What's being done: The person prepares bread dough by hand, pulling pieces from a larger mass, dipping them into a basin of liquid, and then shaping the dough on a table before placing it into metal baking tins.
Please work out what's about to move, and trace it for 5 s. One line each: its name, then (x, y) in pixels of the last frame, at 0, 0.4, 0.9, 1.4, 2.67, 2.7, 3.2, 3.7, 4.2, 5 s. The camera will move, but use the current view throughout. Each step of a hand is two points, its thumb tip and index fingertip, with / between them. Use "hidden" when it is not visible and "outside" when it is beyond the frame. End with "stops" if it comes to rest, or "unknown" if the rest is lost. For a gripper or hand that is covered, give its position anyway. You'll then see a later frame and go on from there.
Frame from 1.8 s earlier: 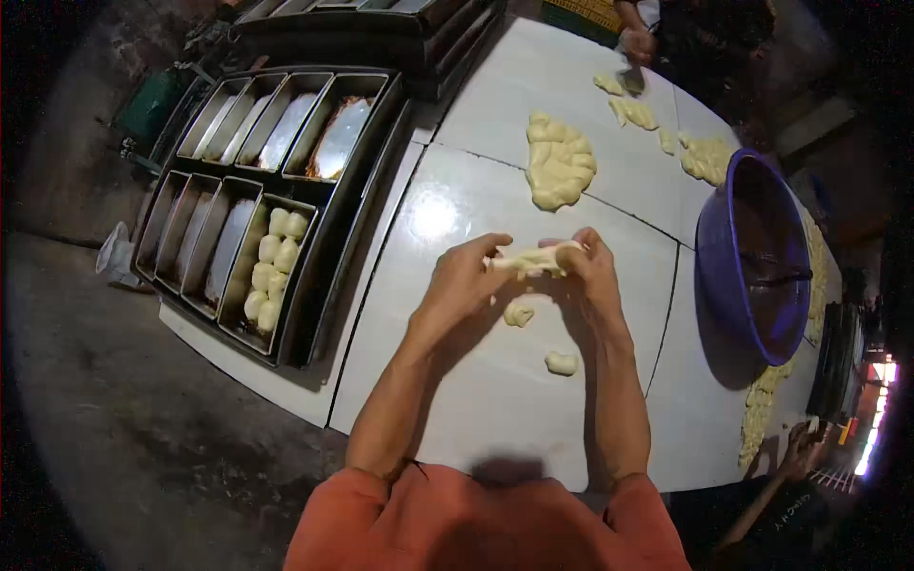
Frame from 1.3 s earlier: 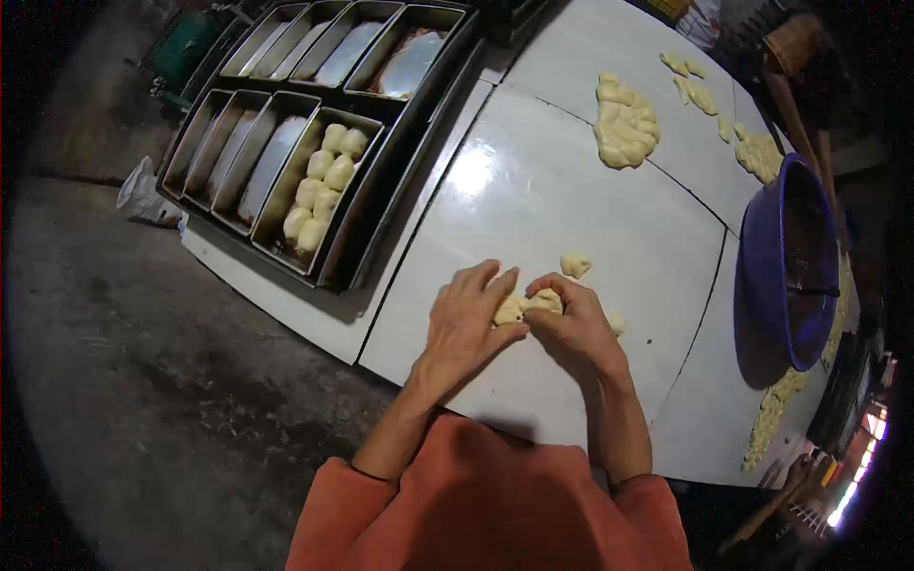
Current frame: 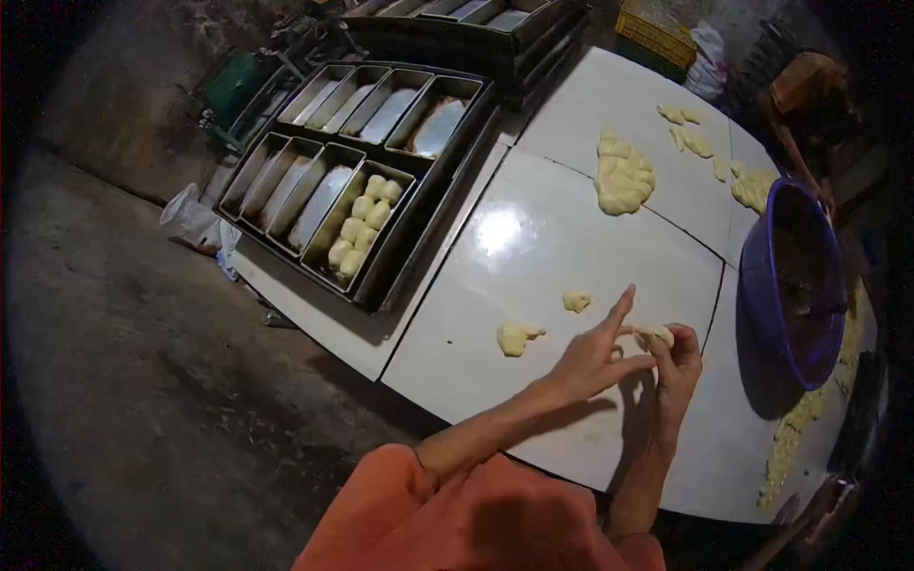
pale dough piece: (654, 337) (701, 345) (771, 302) (773, 302) (643, 309) (644, 311) (632, 335) (607, 344) hidden hidden
pale dough piece: (514, 338) (514, 338) (514, 338) (514, 338) (514, 338) (514, 338) (514, 338) (518, 336) (542, 332) (605, 346)
left hand: (647, 352)/(632, 293) (705, 378)/(703, 308) (661, 364)/(663, 340) (717, 331)/(714, 321) (634, 303)/(639, 294) (632, 305)/(640, 297) (632, 316)/(633, 321) (523, 355)/(513, 320) (523, 331)/(537, 325) (584, 340)/(588, 335)
right hand: (652, 338)/(664, 326) (722, 335)/(702, 333) (759, 304)/(757, 303) (784, 283)/(777, 278) (639, 314)/(645, 299) (642, 310)/(645, 302) (637, 344)/(638, 328) (605, 354)/(609, 333) (540, 347)/(553, 321) (594, 347)/(593, 344)

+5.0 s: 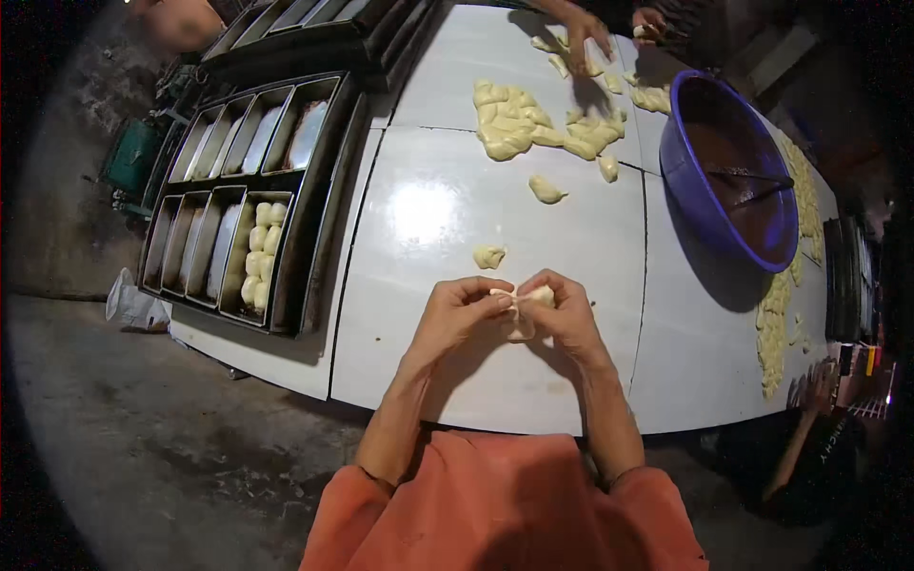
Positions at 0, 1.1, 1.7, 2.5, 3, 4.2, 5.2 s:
pale dough piece: (526, 297) (588, 286) (647, 284) (723, 200) (617, 246) (551, 279) (549, 325)
left hand: (506, 296)/(511, 289) (581, 286)/(570, 256) (673, 310)/(648, 223) (607, 284)/(601, 270) (596, 236)/(605, 238) (547, 274)/(556, 264) (522, 327)/(509, 271)
right hand: (519, 300)/(518, 297) (588, 274)/(579, 269) (666, 263)/(655, 253) (719, 195)/(716, 199) (633, 224)/(624, 220) (557, 259)/(563, 263) (540, 193)/(555, 173)

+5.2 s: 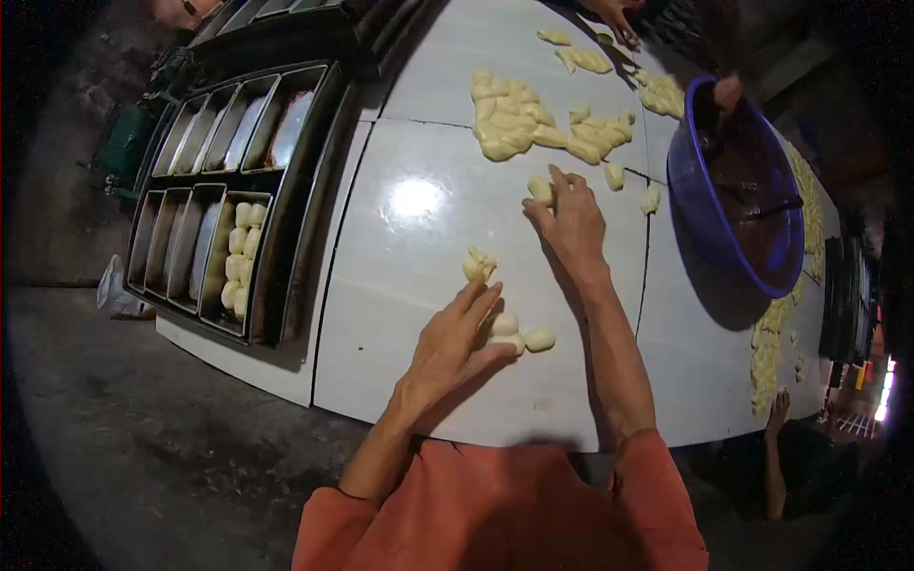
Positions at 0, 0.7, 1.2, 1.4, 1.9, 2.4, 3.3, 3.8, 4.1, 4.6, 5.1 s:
pale dough piece: (541, 190) (543, 257) (655, 258) (740, 196) (732, 209) (585, 243) (549, 260) (545, 294) (534, 324) (541, 321) (541, 321)
pale dough piece: (614, 177) (614, 177) (614, 177) (614, 177) (614, 177) (614, 177) (614, 177) (614, 177) (614, 177) (614, 171) (559, 250)
left hand: (511, 343)/(500, 284) (539, 258)/(532, 231) (640, 294)/(609, 221) (560, 278)/(555, 252) (577, 298)/(573, 279) (551, 233)/(561, 236) (539, 256)/(541, 242) (539, 279)/(543, 272) (519, 344)/(510, 296) (501, 333)/(484, 275) (557, 249)/(554, 246)
right hand: (538, 198)/(555, 177) (547, 263)/(554, 249) (687, 232)/(677, 223) (751, 185)/(746, 178) (726, 194)/(721, 193) (607, 246)/(605, 217) (551, 269)/(555, 246) (552, 292)/(553, 276) (551, 328)/(547, 310) (608, 170)/(621, 161) (561, 247)/(555, 241)

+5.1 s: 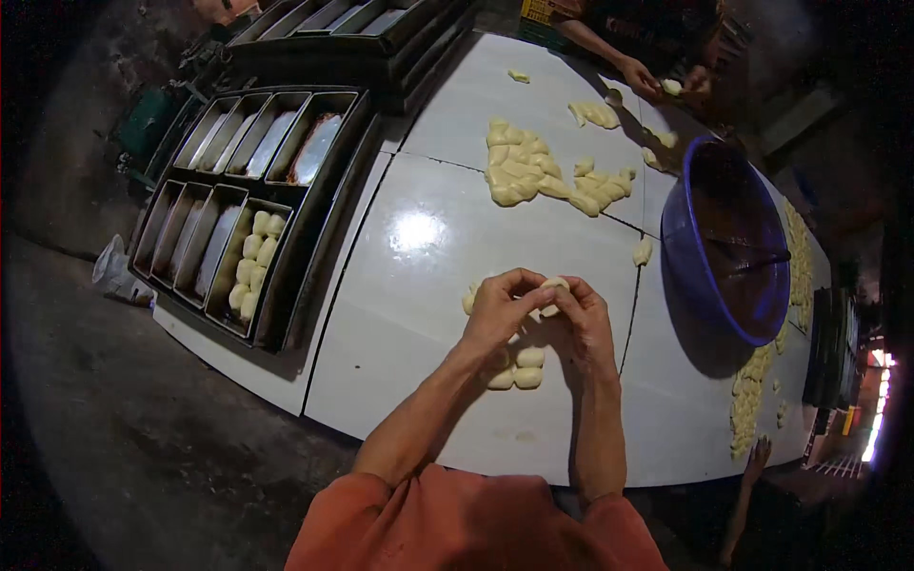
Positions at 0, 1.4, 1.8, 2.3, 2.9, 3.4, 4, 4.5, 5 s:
pale dough piece: (553, 293) (724, 266) (608, 296) (568, 298) (566, 321) (562, 355) (557, 374) stops
pale dough piece: (643, 251) (643, 251) (643, 251) (643, 251) (643, 251) (643, 251) (640, 251) (582, 298) (596, 311)
left hand: (551, 292)/(549, 289) (600, 324)/(598, 311) (583, 285)/(596, 289) (566, 294)/(564, 282) (562, 312)/(573, 306) (557, 340)/(556, 331) (555, 377)/(556, 363) (580, 303)/(574, 298) (612, 323)/(601, 272)
right hand: (555, 290)/(549, 284) (736, 246)/(731, 245) (636, 294)/(626, 274) (564, 305)/(566, 301) (565, 319)/(577, 304) (570, 367)/(574, 348) (633, 255)/(647, 251) (581, 301)/(580, 279) (607, 300)/(600, 292)

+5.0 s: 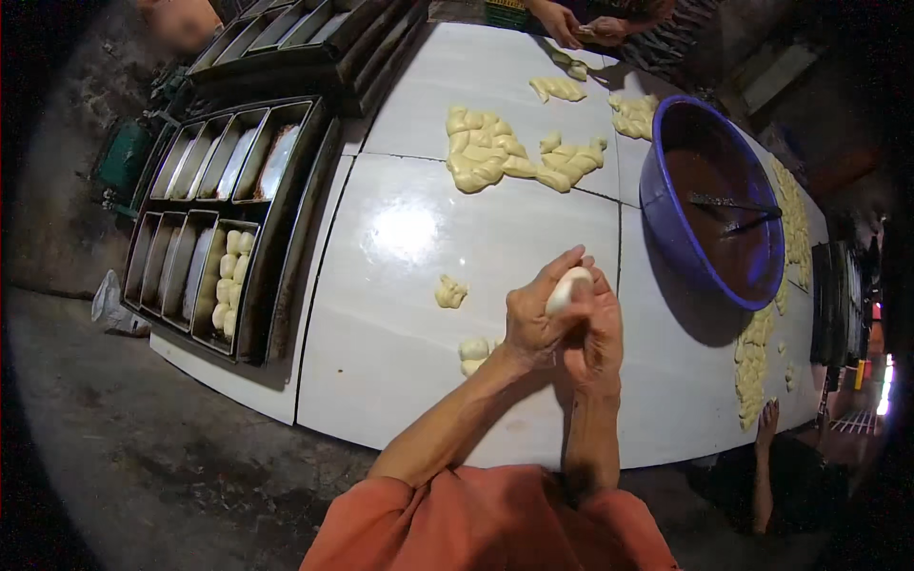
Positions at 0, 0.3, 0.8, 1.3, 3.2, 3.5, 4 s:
pale dough piece: (567, 293) (653, 251) (689, 230) (610, 269) (535, 338) (532, 345) (538, 340)
left hand: (586, 303)/(572, 250) (604, 328)/(590, 267) (562, 305)/(560, 291) (593, 266)/(611, 266) (523, 326)/(517, 296) (525, 376)/(528, 332) (521, 369)/(515, 326)
right hand: (580, 279)/(572, 271) (683, 231)/(675, 227) (674, 235)/(671, 236) (632, 239)/(623, 232) (554, 335)/(554, 324) (548, 339)/(546, 331) (592, 183)/(602, 178)

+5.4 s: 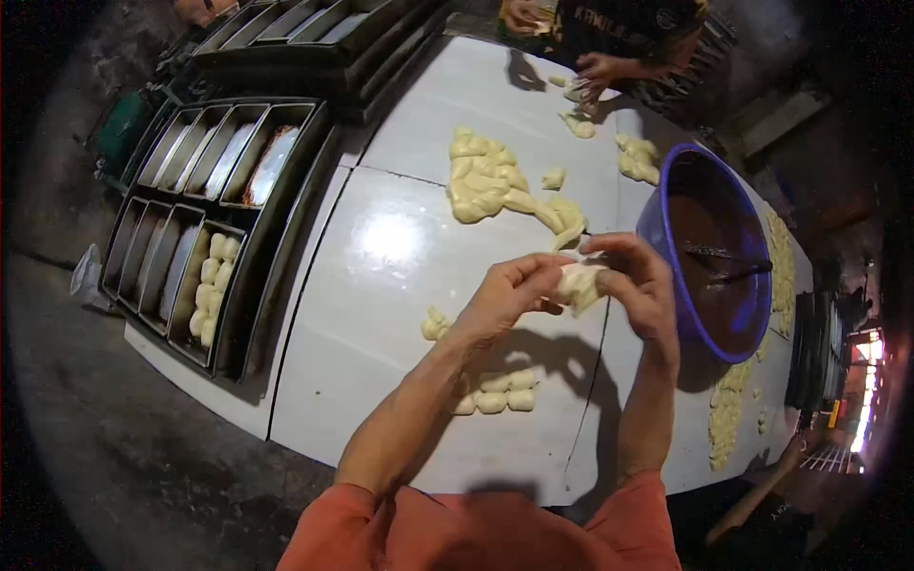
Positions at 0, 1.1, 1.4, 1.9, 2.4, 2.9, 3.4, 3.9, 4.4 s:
pale dough piece: (581, 284) (515, 303) (485, 323) (506, 336) (678, 271) (686, 274) (559, 300) (517, 295) (518, 332)
left hand: (558, 270)/(567, 259) (412, 334)/(391, 290) (477, 338)/(479, 326) (528, 366)/(508, 293) (519, 370)/(516, 330) (514, 364)/(510, 341) (530, 297)/(547, 301) (506, 300)/(511, 293) (511, 311)/(514, 305)
right hand: (600, 278)/(594, 240) (514, 314)/(521, 291) (489, 324)/(483, 292) (516, 332)/(511, 323) (702, 257)/(697, 254) (681, 274)/(679, 278) (588, 286)/(575, 275) (517, 309)/(517, 295) (524, 333)/(515, 324)

